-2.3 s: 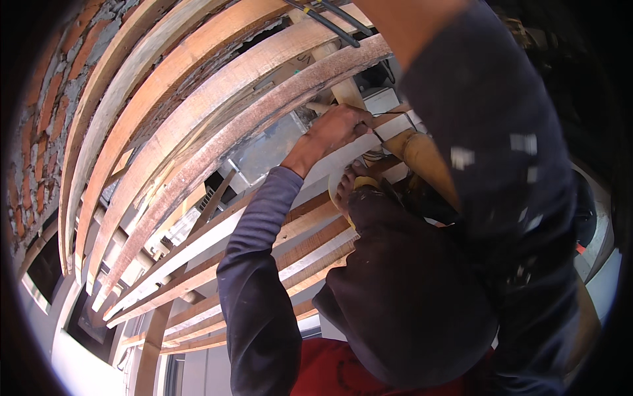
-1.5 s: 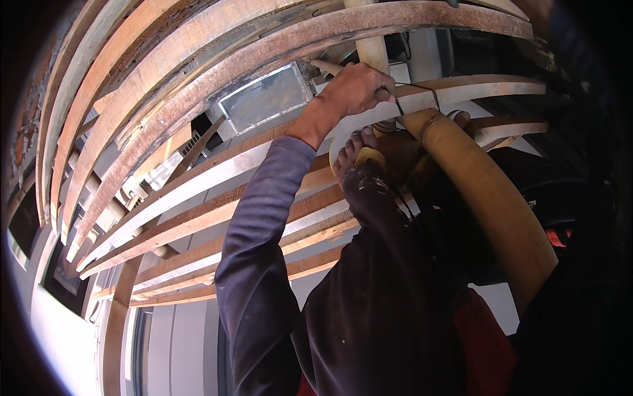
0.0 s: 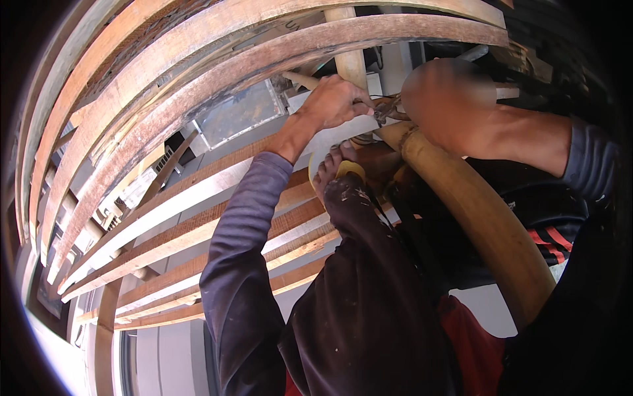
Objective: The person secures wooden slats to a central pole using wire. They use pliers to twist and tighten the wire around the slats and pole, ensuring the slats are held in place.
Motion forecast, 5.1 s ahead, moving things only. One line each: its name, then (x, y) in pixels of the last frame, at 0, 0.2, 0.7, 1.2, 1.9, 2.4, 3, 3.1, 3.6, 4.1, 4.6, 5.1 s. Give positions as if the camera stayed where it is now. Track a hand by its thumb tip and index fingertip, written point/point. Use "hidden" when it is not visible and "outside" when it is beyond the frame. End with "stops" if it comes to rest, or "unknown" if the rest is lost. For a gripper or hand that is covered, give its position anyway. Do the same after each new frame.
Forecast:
long pliers with dark handles: (408, 105) (407, 106) (404, 108) (405, 108) (423, 105) (422, 105) (422, 99) (423, 97) (423, 99) (420, 96) (421, 98) (425, 104)
left hand: (369, 111)/(366, 103) (371, 111)/(368, 104) (369, 111)/(368, 105) (367, 111)/(365, 105) (376, 126)/(375, 112) (393, 151)/(392, 149) (363, 123)/(376, 125) (361, 121)/(374, 122) (367, 109)/(371, 117) stops
right hand: (447, 129)/(421, 91) (449, 121)/(421, 87) (446, 125)/(422, 90) (449, 116)/(424, 87) (445, 107)/(428, 90) (441, 102)/(426, 90) (436, 93)/(429, 85) (436, 92)/(427, 81) (446, 102)/(429, 79) (442, 100)/(422, 74) (440, 102)/(422, 68) (445, 110)/(426, 81)

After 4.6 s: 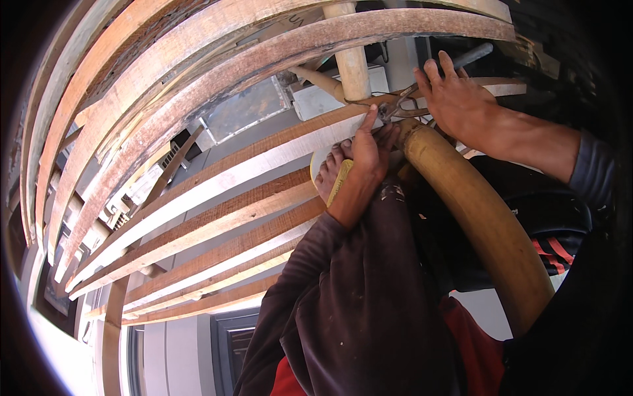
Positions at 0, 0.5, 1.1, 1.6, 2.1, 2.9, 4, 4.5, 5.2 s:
long pliers with dark handles: (423, 97) (428, 103) (423, 93) (425, 84) (424, 89) (427, 103) (427, 90) (429, 74) (407, 66)
dark tie wire: (382, 105) (383, 105) (381, 105) (383, 107) (383, 107) (384, 106) (384, 119) (389, 123) (391, 123)
left hand: (374, 107)/(377, 113) (373, 108)/(377, 114) (373, 108)/(377, 114) (375, 107)/(380, 112) (375, 107)/(380, 111) (374, 107)/(379, 110) (444, 122)/(430, 113) (434, 93)/(420, 95) (426, 79)/(414, 82)
right hand: (444, 100)/(424, 65) (449, 108)/(430, 78) (438, 87)/(433, 73) (439, 84)/(409, 65) (441, 92)/(409, 64) (447, 101)/(433, 77) (442, 90)/(432, 69) (430, 66)/(410, 27) outside

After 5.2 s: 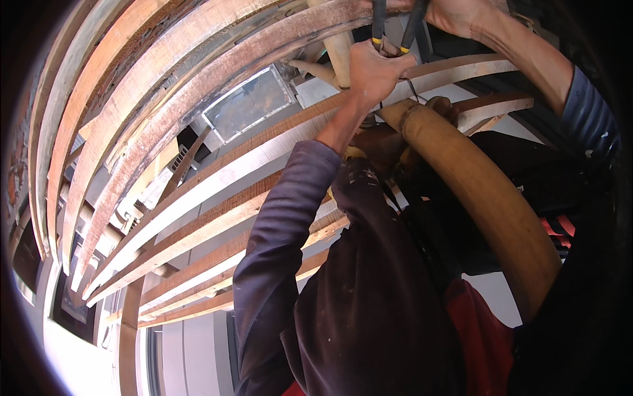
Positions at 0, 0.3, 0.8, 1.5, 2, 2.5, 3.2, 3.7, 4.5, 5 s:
long pliers with dark handles: (391, 45) (390, 44) (389, 40) (404, 42) (406, 43) (436, 77) (441, 90) (441, 88) (437, 82) (437, 84)
dark tie wire: (382, 104) (378, 94) (374, 105) (368, 94) (374, 99) (373, 95) (380, 94) stops
left hand: (415, 56)/(403, 61) (430, 61)/(415, 57) (429, 45)/(412, 40) (426, 34)/(393, 29) (443, 58)/(427, 45) (457, 97)/(445, 73) (462, 103)/(451, 80) (477, 108)/(450, 76) (371, 106)/(366, 92) (375, 104)/(367, 95)
right hand: outside outside outside outside (394, 7)/(400, 22) (480, 101)/(462, 58) (482, 93)/(470, 68) (475, 99)/(464, 63) (469, 83)/(462, 61) (482, 92)/(461, 57)

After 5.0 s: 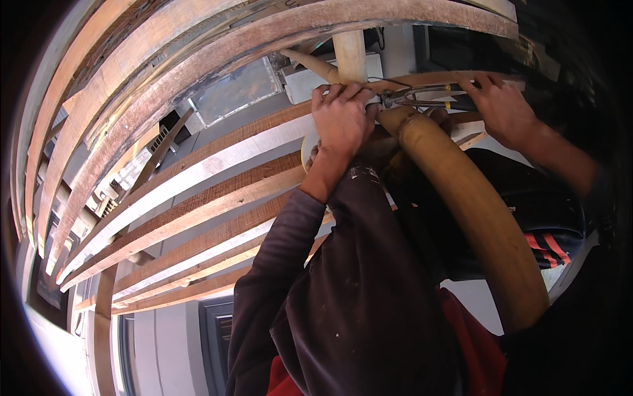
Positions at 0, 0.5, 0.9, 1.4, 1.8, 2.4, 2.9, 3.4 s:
long pliers with dark handles: (440, 96) (438, 100) (435, 102) (439, 104) (440, 104) (434, 90) (429, 93) (438, 113)
dark tie wire: (382, 96) (381, 93) (379, 93) (380, 95) (382, 95) (385, 107) (367, 91) (377, 91)
left hand: (376, 107)/(369, 96) (375, 107)/(371, 95) (375, 107)/(370, 96) (380, 111)/(368, 91) (381, 112)/(367, 90) (431, 123)/(419, 96) (442, 114)/(432, 86) (440, 126)/(438, 105)
right hand: (483, 111)/(469, 75) (478, 137)/(458, 80) (483, 139)/(454, 88) (482, 134)/(459, 89) (479, 130)/(459, 89) (465, 97)/(449, 67) (456, 113)/(455, 71) (479, 147)/(470, 134)

